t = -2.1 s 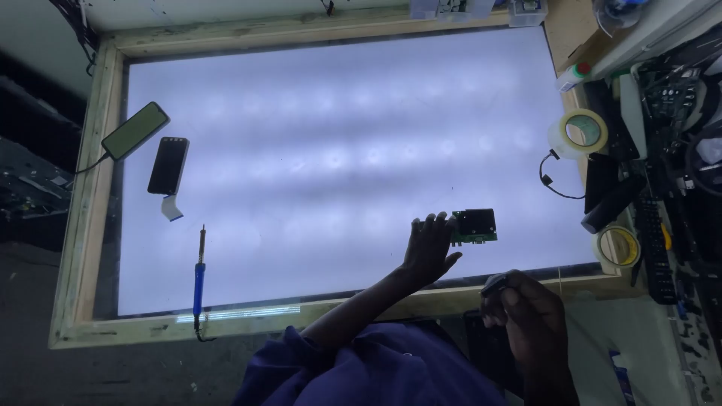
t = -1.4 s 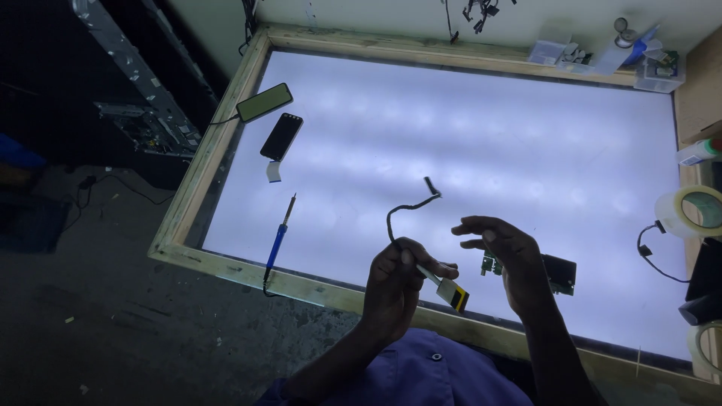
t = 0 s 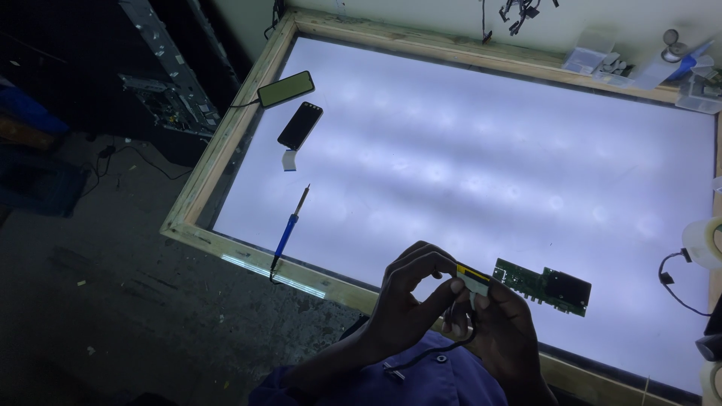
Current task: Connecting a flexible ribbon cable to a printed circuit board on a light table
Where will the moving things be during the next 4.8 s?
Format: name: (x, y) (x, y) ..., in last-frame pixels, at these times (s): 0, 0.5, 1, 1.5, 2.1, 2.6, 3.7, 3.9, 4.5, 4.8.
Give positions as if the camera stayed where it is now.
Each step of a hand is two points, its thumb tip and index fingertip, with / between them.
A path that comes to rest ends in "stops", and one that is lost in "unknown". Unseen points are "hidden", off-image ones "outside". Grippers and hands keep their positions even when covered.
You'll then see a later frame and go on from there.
left hand: (462, 278)/(460, 278) (463, 274)/(447, 265) (469, 277)/(467, 284) (458, 282)/(455, 290) (456, 286)/(450, 286) (452, 283)/(457, 272) (468, 281)/(466, 281) stops
right hand: (479, 298)/(459, 297) (480, 287)/(480, 283) (472, 284)/(478, 282) (465, 286)/(469, 286) (478, 292)/(484, 285) (490, 289)/(493, 284) (493, 286)/(474, 272) (483, 288)/(475, 283) (486, 288)/(474, 281) (480, 288)/(469, 290)

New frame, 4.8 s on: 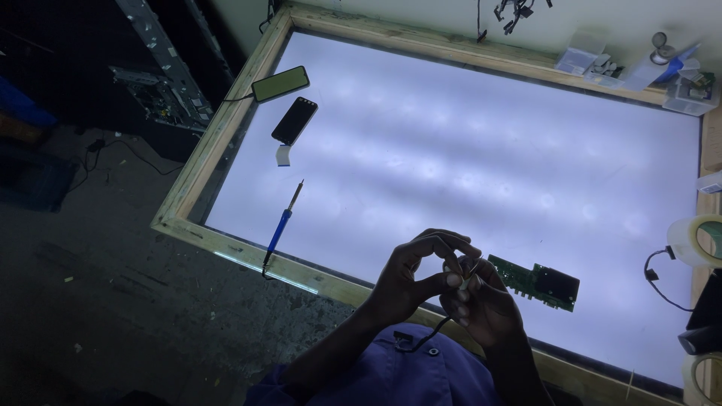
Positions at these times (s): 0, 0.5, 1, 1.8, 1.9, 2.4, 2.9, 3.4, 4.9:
ribbon cable with yellow taped connector and black lead: (466, 276) (457, 261) (463, 257) (487, 254) (487, 253) (490, 256) (479, 269) (475, 272) (459, 287)
left hand: (462, 277)/(459, 274) (458, 264)/(457, 264) (450, 261)/(454, 259) (444, 253)/(438, 257) (443, 250)/(435, 258) (438, 321)/(450, 291) outside (455, 315)/(445, 311) (460, 289)/(459, 287)
right hand: (472, 280)/(460, 283) (458, 279)/(464, 257) (469, 265)/(461, 259) (498, 261)/(489, 257) (499, 261)/(490, 257) (504, 260)/(492, 260) (492, 270)/(478, 267) (492, 273)/(482, 276) (465, 277)/(453, 268)

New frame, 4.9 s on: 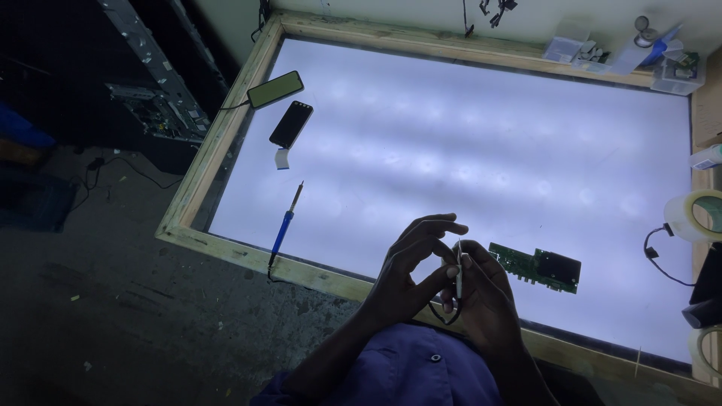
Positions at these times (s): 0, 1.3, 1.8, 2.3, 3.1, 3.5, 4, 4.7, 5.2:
ribbon cable with yellow taped connector and black lead: (459, 266) (459, 259) (456, 256) (455, 256) (457, 261) (460, 262) (461, 262) (460, 261) (475, 255)
left hand: (459, 265)/(458, 263) (451, 260)/(456, 259) (445, 257)/(453, 259) (436, 260)/(448, 266) (453, 266)/(455, 264) (452, 268)/(455, 267) (453, 268)/(455, 270) (446, 266)/(441, 268) (430, 261)/(426, 259)
right hand: (465, 257)/(453, 250) (465, 265)/(458, 258) (463, 264)/(459, 267) (462, 264)/(456, 270) (463, 266)/(460, 265) (465, 266)/(461, 267) (470, 269)/(465, 269) (467, 259)/(462, 261) (482, 256)/(472, 257)

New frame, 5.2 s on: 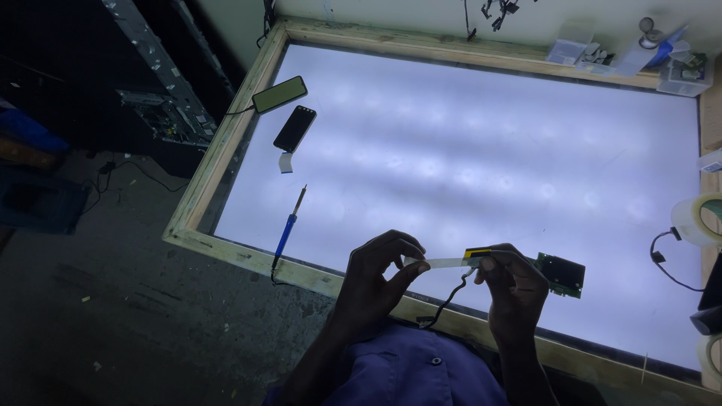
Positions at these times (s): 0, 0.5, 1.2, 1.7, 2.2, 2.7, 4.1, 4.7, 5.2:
ribbon cable with yellow taped connector and black lead: (475, 258) (463, 263) (467, 262) (457, 258) (456, 253) (454, 254) (463, 261) (461, 267) (460, 267)
left hand: (429, 264)/(426, 261) (462, 283)/(454, 246) (455, 269)/(454, 265) (462, 274)/(454, 266) (456, 268)/(454, 261) (447, 260)/(445, 256) (429, 253)/(420, 252) (440, 262)/(458, 245) (458, 280)/(458, 271)
right hand: (483, 259)/(473, 259) (473, 261)/(469, 268) (480, 261)/(465, 265) (462, 256)/(460, 253) (465, 264)/(456, 259) (465, 261)/(455, 264) (462, 269)/(458, 276) (459, 274)/(458, 275) (467, 271)/(464, 283)

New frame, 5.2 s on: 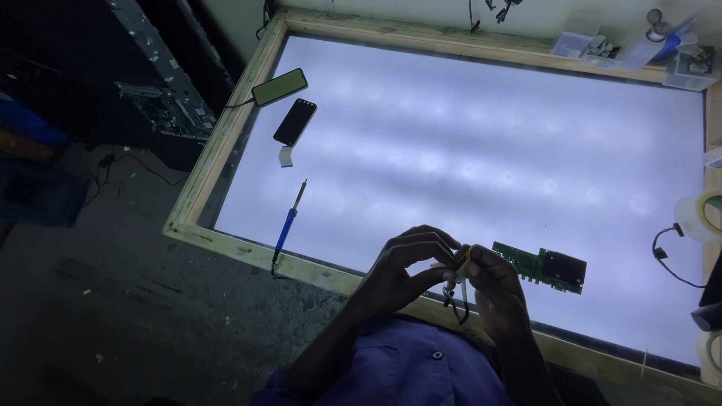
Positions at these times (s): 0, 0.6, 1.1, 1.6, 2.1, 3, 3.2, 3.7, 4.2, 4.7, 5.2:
ribbon cable with yellow taped connector and black lead: (461, 263) (451, 255) (451, 254) (452, 254) (449, 250) (455, 253) (456, 254) (460, 255) (473, 255) (482, 256) (485, 256)
left hand: (459, 275)/(459, 267) (454, 261)/(449, 255) (454, 261)/(445, 259) (455, 263)/(446, 261) (454, 258)/(449, 256) (454, 254)/(453, 252) (454, 255)/(452, 254) (455, 260)/(452, 259) (451, 260)/(448, 265) stops
right hand: (468, 267)/(465, 279) (454, 272)/(440, 275) (460, 267)/(441, 275) (462, 268)/(443, 277) (461, 265)/(448, 268) (466, 261)/(452, 272) (468, 262)/(453, 271) (471, 265)/(458, 269) (488, 263)/(478, 260) (495, 265)/(484, 264) (498, 267)/(489, 261)

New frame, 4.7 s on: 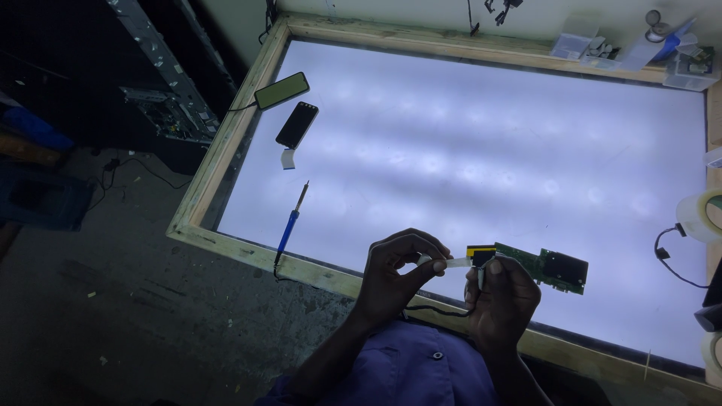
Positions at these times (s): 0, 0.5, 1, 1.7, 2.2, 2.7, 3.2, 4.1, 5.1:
ribbon cable with yellow taped connector and black lead: (481, 256) (483, 256) (483, 256) (484, 256) (482, 255) (467, 263) (461, 258) (461, 248) (473, 255)
left hand: (446, 262)/(444, 266) (446, 263)/(444, 264) (443, 259)/(439, 263) (439, 256)/(437, 259) (431, 258)/(450, 245) (459, 264)/(458, 261) (454, 256)/(455, 255) (445, 253)/(448, 252) (431, 246)/(431, 251)
right hand: (494, 265)/(483, 264) (496, 267)/(488, 261) (497, 264)/(486, 264) (500, 265)/(488, 269) (495, 265)/(484, 268) (477, 259)/(467, 245) (472, 266)/(464, 261) (473, 255)/(470, 258) (492, 256)/(489, 259)

